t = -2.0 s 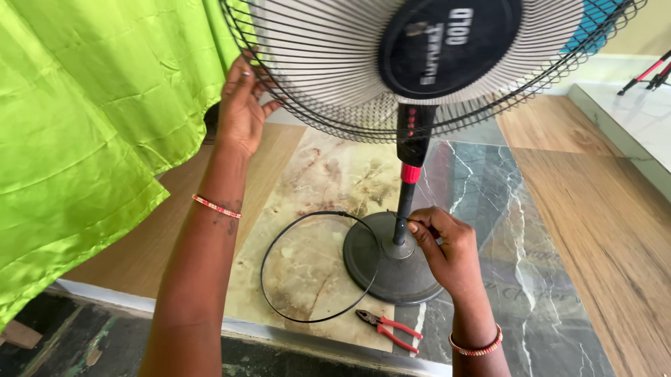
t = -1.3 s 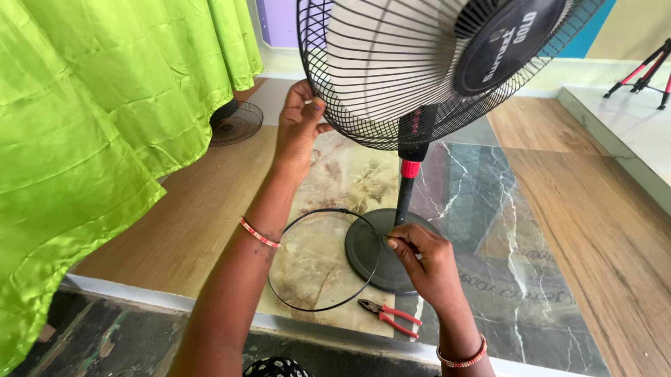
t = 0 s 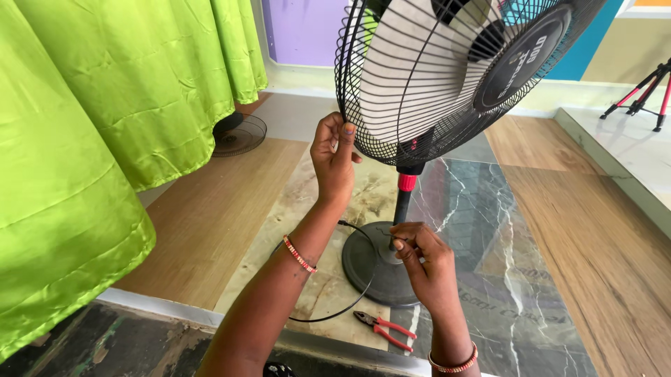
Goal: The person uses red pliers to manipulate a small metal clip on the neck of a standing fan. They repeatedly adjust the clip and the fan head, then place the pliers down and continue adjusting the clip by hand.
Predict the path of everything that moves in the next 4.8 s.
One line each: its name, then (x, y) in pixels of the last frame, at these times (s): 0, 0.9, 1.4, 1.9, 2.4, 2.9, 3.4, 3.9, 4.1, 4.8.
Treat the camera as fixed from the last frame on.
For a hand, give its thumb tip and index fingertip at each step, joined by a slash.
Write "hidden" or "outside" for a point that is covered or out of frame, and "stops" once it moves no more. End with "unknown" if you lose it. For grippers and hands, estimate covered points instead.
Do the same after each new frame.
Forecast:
small metal wire clip: (389, 237) (393, 242) (402, 238) (407, 239) (397, 236) (380, 205) (406, 188) (404, 189) (405, 188) (399, 189)
left hand: (350, 125)/(350, 121) (353, 125)/(358, 123) (355, 127)/(359, 128) (344, 139)/(355, 122) (354, 149)/(355, 120) (360, 151)/(358, 133) (362, 146)/(363, 137) (365, 152)/(365, 133) (370, 153)/(366, 131) (375, 151)/(374, 138)
right hand: (396, 239)/(398, 238) (400, 248)/(404, 243) (409, 248)/(414, 244) (413, 249)/(417, 243) (400, 241)/(403, 238) (385, 209)/(381, 206) (409, 197)/(404, 196) (406, 196)/(400, 197) stops

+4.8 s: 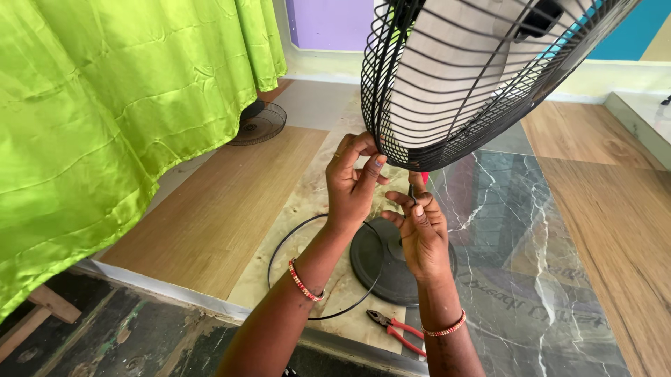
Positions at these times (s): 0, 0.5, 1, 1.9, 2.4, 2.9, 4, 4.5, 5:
small metal wire clip: (413, 197) (395, 205) (402, 179) (399, 160) (404, 153) (402, 155) (391, 147) (397, 145) (391, 146)
left hand: (385, 154)/(384, 139) (384, 153)/(383, 137) (389, 160)/(387, 144) (399, 156)/(386, 138) (403, 153)/(391, 117) (400, 153)/(388, 127) (393, 148)/(384, 126) (393, 144)/(389, 134) (389, 143)/(385, 135)
right hand: (418, 205)/(412, 203) (404, 218)/(400, 215) (412, 194)/(417, 188) (406, 166)/(411, 164) (420, 156)/(414, 150) (415, 157)/(417, 153) (397, 157)/(396, 146) (406, 153)/(412, 145) (399, 158)/(402, 153)

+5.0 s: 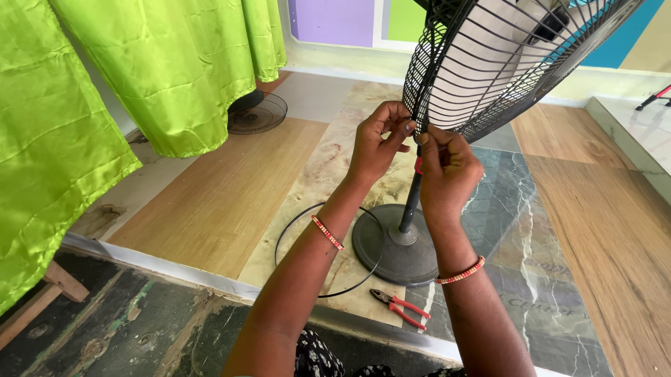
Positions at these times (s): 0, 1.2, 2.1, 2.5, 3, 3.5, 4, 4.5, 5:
left hand: (415, 123)/(410, 116) (410, 120)/(411, 115) (403, 124)/(394, 130) (410, 130)/(394, 133) (402, 136)/(386, 134) (398, 130)/(389, 131) (406, 128)/(401, 128) stops
right hand: (426, 134)/(429, 130) (417, 128)/(414, 129) (405, 132)/(408, 142) (411, 139)/(407, 141) (392, 160)/(401, 147) (391, 163)/(405, 150) (430, 147)/(389, 143) (442, 152)/(412, 145) (417, 151)/(424, 154)

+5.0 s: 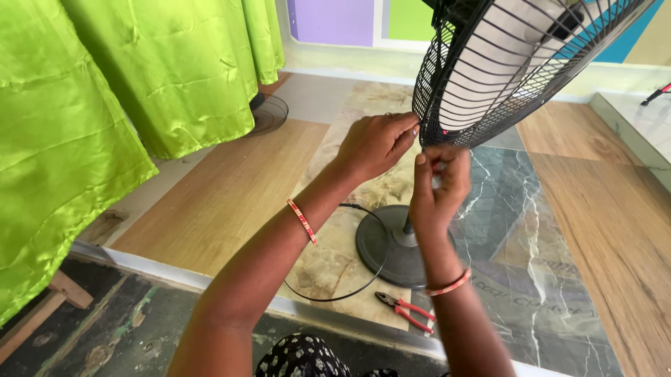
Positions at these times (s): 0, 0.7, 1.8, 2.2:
black standing fan: (495, 71) (486, 87) (491, 100) (493, 97)
left hand: (414, 129)/(410, 128) (422, 122)/(418, 116) (424, 122)/(422, 122) (422, 130)/(418, 130)
right hand: (422, 152)/(430, 155) (490, 20)/(501, 14) unknown

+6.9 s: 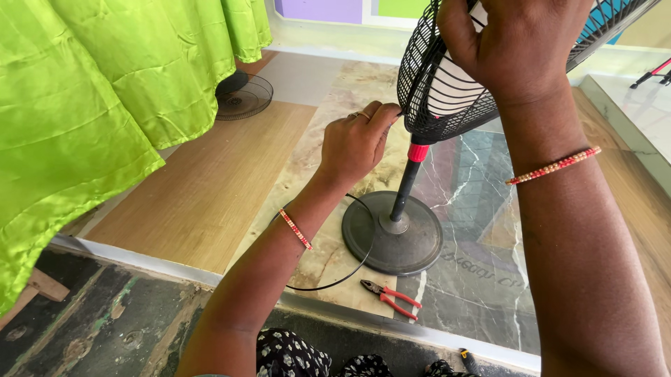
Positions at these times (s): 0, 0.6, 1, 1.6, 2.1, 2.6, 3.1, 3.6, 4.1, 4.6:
black standing fan: (459, 88) (456, 88) (447, 88) (434, 90) (433, 88) (436, 86) (439, 83) (440, 88) (439, 115) (438, 116)
small metal wire clip: (401, 113) (401, 120) (403, 128) stops
red-handled pliers: (388, 296) (388, 296) (388, 296) (388, 296) (388, 296) (378, 295) (364, 298) (366, 260) (370, 213) (376, 211)
left hand: (388, 117)/(392, 111) (397, 121)/(393, 118) (373, 154)/(372, 157) (366, 295)/(363, 298) (373, 315)/(377, 296) (400, 316)/(397, 302) (372, 298)/(360, 298) (373, 267)/(367, 258) (365, 259)/(370, 222) (361, 263)/(374, 221)

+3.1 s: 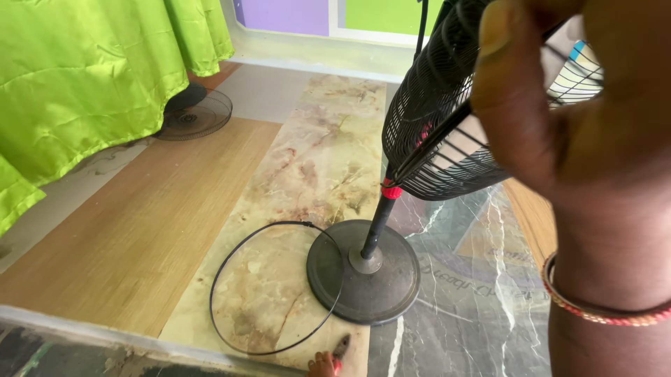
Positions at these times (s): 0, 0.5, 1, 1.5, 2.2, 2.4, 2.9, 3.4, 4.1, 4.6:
black standing fan: (446, 131) (453, 145) (461, 214) (458, 214) (461, 223) (460, 222) (466, 223) (463, 224) (466, 225) (468, 226)
red-handled pliers: (338, 358) (337, 320) (336, 300) (343, 319) (286, 321) (310, 317) (296, 275) (293, 257) stops
left hand: (347, 352)/(334, 351) (347, 323)/(341, 308) (332, 352)/(339, 295) outside/(343, 307) outside/(303, 281) outside/(327, 311) (258, 332)/(283, 287) (253, 321)/(274, 279) (254, 305)/(273, 266) (253, 299)/(271, 263)
right hand: (500, 39)/(520, 53) (522, 50)/(550, 65) (490, 79)/(504, 77) (481, 84)/(494, 72) (475, 86)/(481, 72) (475, 86)/(481, 72) (479, 82)/(486, 67) (480, 84)/(486, 70) (480, 86)/(484, 77) (483, 86)/(490, 71)

